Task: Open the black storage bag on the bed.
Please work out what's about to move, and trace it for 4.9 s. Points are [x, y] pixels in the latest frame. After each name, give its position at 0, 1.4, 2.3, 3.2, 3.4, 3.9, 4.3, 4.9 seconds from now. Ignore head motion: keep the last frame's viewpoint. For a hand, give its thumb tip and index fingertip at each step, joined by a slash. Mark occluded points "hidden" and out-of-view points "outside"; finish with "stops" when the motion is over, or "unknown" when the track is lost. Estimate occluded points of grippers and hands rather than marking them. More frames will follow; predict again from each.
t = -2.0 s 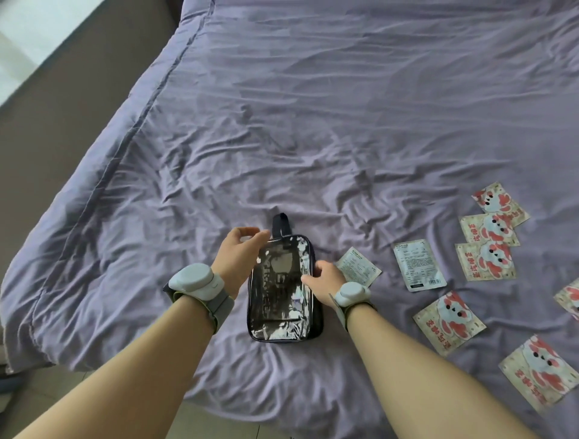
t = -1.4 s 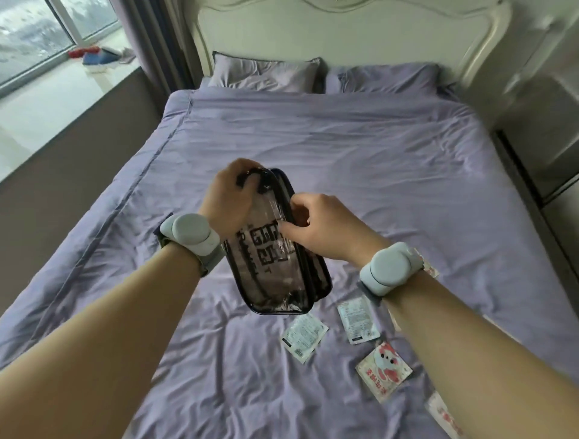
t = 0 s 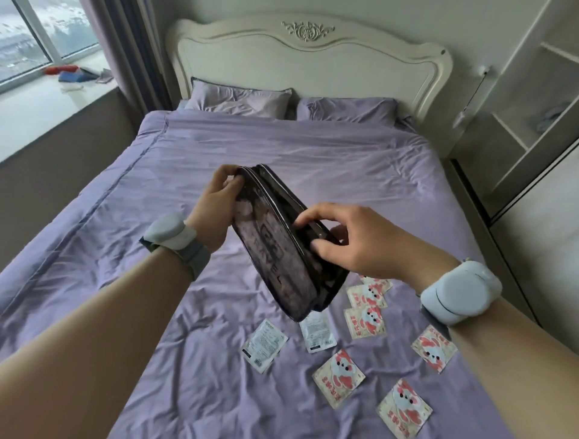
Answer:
black translucent zip storage bag: [288, 243] [316, 333] [304, 316] [307, 328] [318, 329] [325, 318] [305, 317] [276, 304]
left hand: [241, 182]/[246, 180] [311, 308]/[312, 313] [298, 306]/[295, 317] [299, 301]/[301, 315] [295, 289]/[301, 291] [306, 269]/[310, 288] [290, 267]/[289, 286] [266, 289]/[268, 291]
right hand: [311, 249]/[296, 231] [323, 298]/[318, 281] [314, 317]/[314, 318] [315, 310]/[321, 309] [318, 297]/[322, 298] [320, 281]/[325, 282] [318, 296]/[322, 298] [306, 327]/[308, 323]

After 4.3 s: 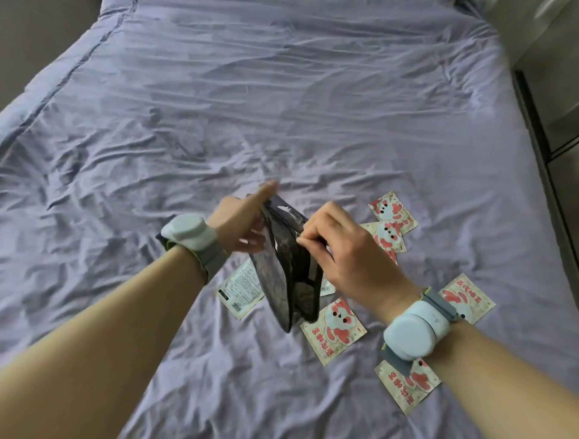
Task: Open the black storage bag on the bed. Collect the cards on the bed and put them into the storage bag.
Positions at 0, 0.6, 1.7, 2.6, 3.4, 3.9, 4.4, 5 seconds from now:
black translucent zip storage bag: [288, 262] [249, 243] [357, 257] [343, 235] [320, 232] [309, 231] [275, 231] [240, 212]
red cartoon card packet: [407, 382] [407, 382] [442, 307] [458, 259] [399, 231] [398, 214] [383, 215] [305, 260]
red cartoon card packet: [466, 300] [466, 300] [466, 300] [445, 260] hidden hidden hidden hidden
red cartoon card packet: [375, 269] [375, 269] [375, 269] [375, 269] [376, 244] hidden hidden hidden
red cartoon card packet: [394, 212] [394, 212] [394, 212] [394, 212] [394, 212] [379, 210] hidden hidden
white printed card packet: [327, 286] [327, 286] [327, 286] [327, 286] [327, 286] [327, 286] [327, 286] [295, 253]
left hand: [272, 190]/[270, 219] [236, 221]/[238, 224] [350, 245]/[349, 242] [335, 228]/[331, 229] [309, 225]/[313, 226] [293, 226]/[298, 229] [263, 228]/[264, 229] [226, 202]/[222, 208]
right hand: [305, 234]/[312, 239] [287, 277]/[292, 271] [430, 284]/[430, 283] [432, 254]/[433, 252] [380, 238]/[387, 234] [386, 214]/[388, 210] [375, 215]/[376, 209] [305, 263]/[309, 261]

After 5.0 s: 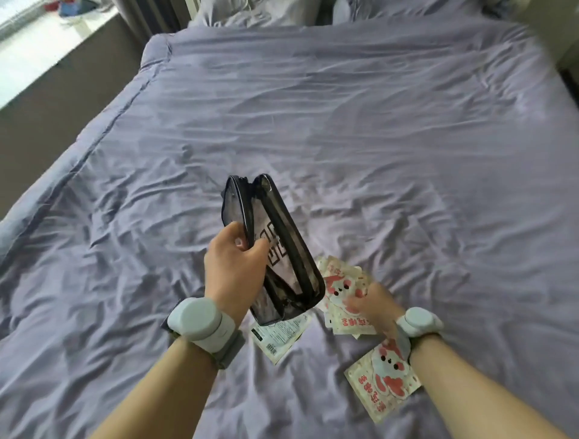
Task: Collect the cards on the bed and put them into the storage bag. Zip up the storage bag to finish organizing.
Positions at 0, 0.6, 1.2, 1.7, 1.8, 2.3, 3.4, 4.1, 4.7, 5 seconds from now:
black translucent zip storage bag: [272, 250] [176, 277] [161, 290] [267, 326] [293, 346] [313, 363] [341, 342] [351, 385] [341, 370] [316, 351]
red cartoon card packet: [347, 301] [289, 313] [293, 298] [396, 329] [416, 351] [412, 334] hidden hidden hidden hidden
red cartoon card packet: [384, 378] [384, 378] [384, 378] [384, 378] [384, 378] [378, 362] hidden hidden hidden hidden
left hand: [257, 239]/[253, 245] [154, 264]/[159, 266] [140, 276]/[145, 279] [254, 319]/[251, 315] [280, 334]/[274, 330] [303, 354]/[295, 358] [331, 337]/[326, 350] [337, 367]/[341, 387] [322, 332]/[319, 352] [296, 298]/[300, 306]
right hand: [345, 299]/[349, 296] [275, 314]/[289, 311] [275, 299]/[292, 291] [392, 336]/[388, 332] [402, 355]/[400, 350] [404, 338]/[396, 324] [342, 334]/[329, 302] [357, 305]/[355, 309] [346, 289]/[342, 277] [309, 387]/[313, 336]

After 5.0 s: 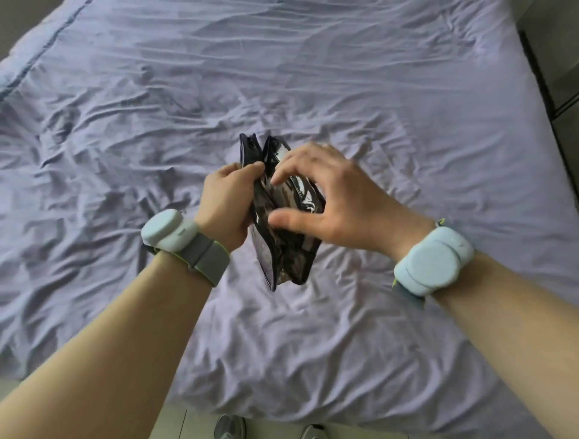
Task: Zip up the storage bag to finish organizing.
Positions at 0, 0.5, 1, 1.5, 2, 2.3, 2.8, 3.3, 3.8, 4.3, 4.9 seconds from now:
black translucent zip storage bag: [282, 215] [265, 217] [279, 223] [305, 204] [307, 224] [313, 228] [302, 229] [308, 207] [323, 225] [309, 237] [307, 240]
left hand: [264, 168]/[268, 174] [249, 169]/[261, 174] [290, 160]/[291, 185] [305, 194]/[286, 209] [307, 203]/[283, 221] [307, 219]/[293, 224] [324, 219]/[298, 213] [298, 204]/[287, 218] [303, 202]/[265, 194] [311, 194]/[310, 199] [315, 198]/[317, 193]
right hand: [275, 215]/[278, 182] [283, 237]/[274, 206] [295, 178]/[299, 178] [305, 173]/[310, 181] [306, 178]/[314, 187] [296, 188]/[307, 193] [301, 175]/[317, 187] [334, 165]/[342, 188] [375, 155]/[376, 172] [328, 167]/[337, 181] [330, 178]/[343, 190]

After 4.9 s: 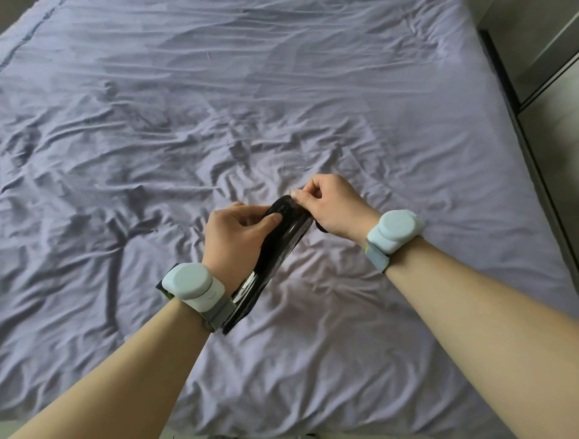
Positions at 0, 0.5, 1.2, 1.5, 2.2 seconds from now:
black translucent zip storage bag: [271, 255] [276, 264] [287, 251] [286, 256] [286, 258]
left hand: [276, 214]/[278, 208] [281, 223]/[277, 228] [305, 237]/[291, 221] [281, 249]/[276, 233] [275, 215]/[273, 218]
right hand: [292, 192]/[305, 203] [291, 206]/[304, 213] [289, 208]/[302, 219] [286, 212]/[300, 221] [320, 191]/[325, 206]

